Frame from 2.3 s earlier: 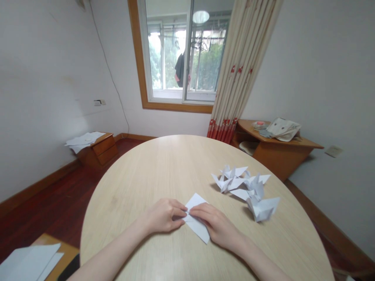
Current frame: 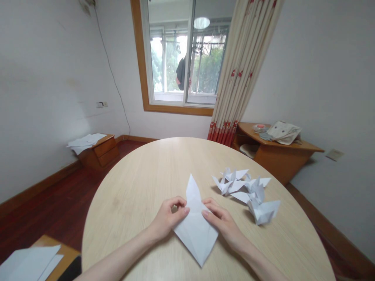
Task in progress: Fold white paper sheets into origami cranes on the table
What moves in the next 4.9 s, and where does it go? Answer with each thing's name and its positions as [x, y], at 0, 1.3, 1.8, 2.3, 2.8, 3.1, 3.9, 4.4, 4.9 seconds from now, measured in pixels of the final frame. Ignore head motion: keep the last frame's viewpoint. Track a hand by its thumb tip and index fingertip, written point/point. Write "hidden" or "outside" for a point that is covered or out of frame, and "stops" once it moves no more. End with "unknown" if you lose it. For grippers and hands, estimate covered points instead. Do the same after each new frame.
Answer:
left hand: [190, 208]/[186, 213] [197, 236]/[189, 222] [188, 223]/[188, 216] [190, 244]/[188, 218] [189, 251]/[192, 210] [187, 226]/[190, 211] [193, 226]/[194, 227] [194, 227]/[196, 218] [193, 227]/[196, 215]
right hand: [202, 210]/[196, 215] [197, 216]/[188, 210] [197, 216]/[189, 210] [195, 240]/[190, 209] [195, 252]/[190, 208] [196, 236]/[192, 209] [205, 212]/[200, 204] [212, 214]/[200, 205] [205, 217]/[191, 211]

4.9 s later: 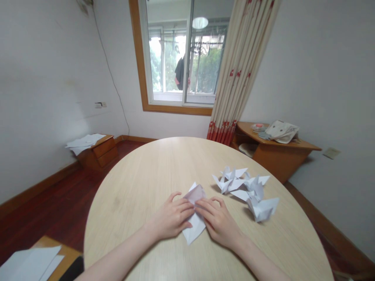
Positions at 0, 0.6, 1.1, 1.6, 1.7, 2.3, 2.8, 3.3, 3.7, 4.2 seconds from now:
partly folded white origami paper: [195, 214] [195, 210] [195, 208] [194, 205] [193, 205] [195, 206] [196, 207] stops
left hand: [194, 226]/[197, 214] [192, 219]/[195, 212] [187, 211]/[192, 207] [188, 209]/[191, 204] [188, 210]/[191, 203] [189, 221]/[195, 205] [191, 229]/[198, 208] [195, 227]/[197, 212] [194, 229]/[197, 211] [195, 231]/[197, 211]
right hand: [205, 215]/[192, 210] [202, 214]/[193, 210] [204, 217]/[193, 212] [206, 215]/[194, 212] [206, 215]/[194, 212] [204, 219]/[198, 219] [203, 218]/[201, 220] [202, 214]/[200, 216] [201, 215]/[198, 215] [202, 211]/[198, 211]

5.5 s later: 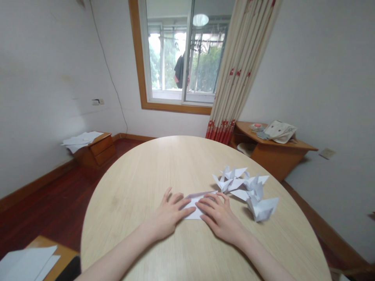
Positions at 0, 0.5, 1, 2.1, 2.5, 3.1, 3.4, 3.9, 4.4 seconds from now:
left hand: [176, 215]/[196, 209] [182, 211]/[193, 214] [184, 209]/[189, 212] [185, 211]/[192, 200] [186, 213]/[192, 202] [188, 216]/[191, 201] [189, 218]/[192, 203] [191, 218]/[194, 212] [190, 214]/[191, 215]
right hand: [203, 214]/[194, 206] [201, 216]/[192, 206] [201, 215]/[192, 208] [201, 217]/[192, 209] [198, 218]/[189, 199] [196, 218]/[189, 201] [195, 218]/[190, 201] [197, 220]/[192, 206] [198, 215]/[194, 212]

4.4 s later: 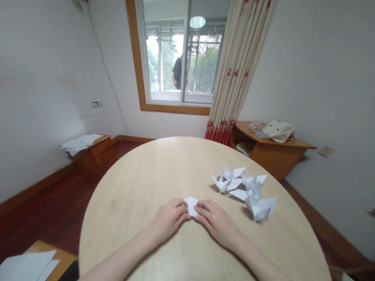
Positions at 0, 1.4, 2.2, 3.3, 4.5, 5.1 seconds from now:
partly folded white origami paper: [192, 207] [191, 209] [192, 208] [191, 208] [188, 215] [190, 211]
left hand: [188, 215]/[190, 216] [189, 216]/[190, 205] [187, 215]/[192, 205] [186, 218]/[193, 209] [189, 217]/[188, 209] [183, 211]/[188, 214]
right hand: [196, 216]/[192, 213] [200, 211]/[200, 214] [201, 213]/[192, 200] [199, 214]/[191, 204] [202, 219]/[189, 216] [203, 224]/[190, 228]

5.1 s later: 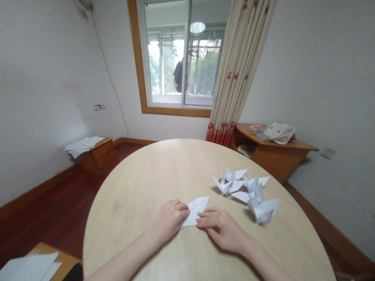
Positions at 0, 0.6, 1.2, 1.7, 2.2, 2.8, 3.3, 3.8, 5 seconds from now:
left hand: [185, 213]/[190, 216] [194, 225]/[198, 222] [194, 221]/[200, 219] [192, 220]/[199, 215] [192, 220]/[199, 216] [193, 225]/[196, 219] [193, 222]/[196, 219] [192, 219]/[198, 218] [191, 217]/[195, 217]
right hand: [206, 226]/[193, 231] [200, 223]/[198, 225] [200, 215]/[200, 221] [202, 214]/[202, 218] [202, 215]/[201, 214] [206, 213]/[201, 214] [205, 217]/[194, 217] [201, 220]/[195, 219] [201, 215]/[197, 217]

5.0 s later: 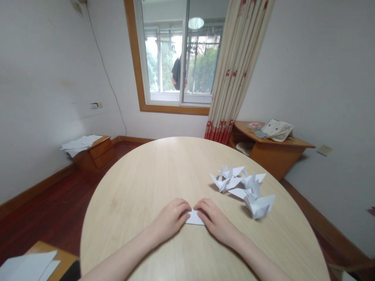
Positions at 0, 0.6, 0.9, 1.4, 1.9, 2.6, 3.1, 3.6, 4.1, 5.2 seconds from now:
left hand: [188, 214]/[193, 214] [189, 219]/[186, 210] [189, 220]/[188, 211] [189, 220]/[189, 211] [186, 215]/[192, 213] [189, 223]/[191, 218] [190, 221]/[192, 220] [189, 222]/[193, 218] [189, 222]/[191, 216] [184, 209]/[190, 207]
right hand: [199, 211]/[194, 214] [199, 215]/[196, 213] [199, 216]/[197, 215] [199, 216]/[196, 214] [200, 212]/[197, 218] [197, 218]/[195, 222] [195, 221]/[193, 223] [196, 220]/[193, 223] [196, 217]/[193, 221] [199, 212]/[191, 207]

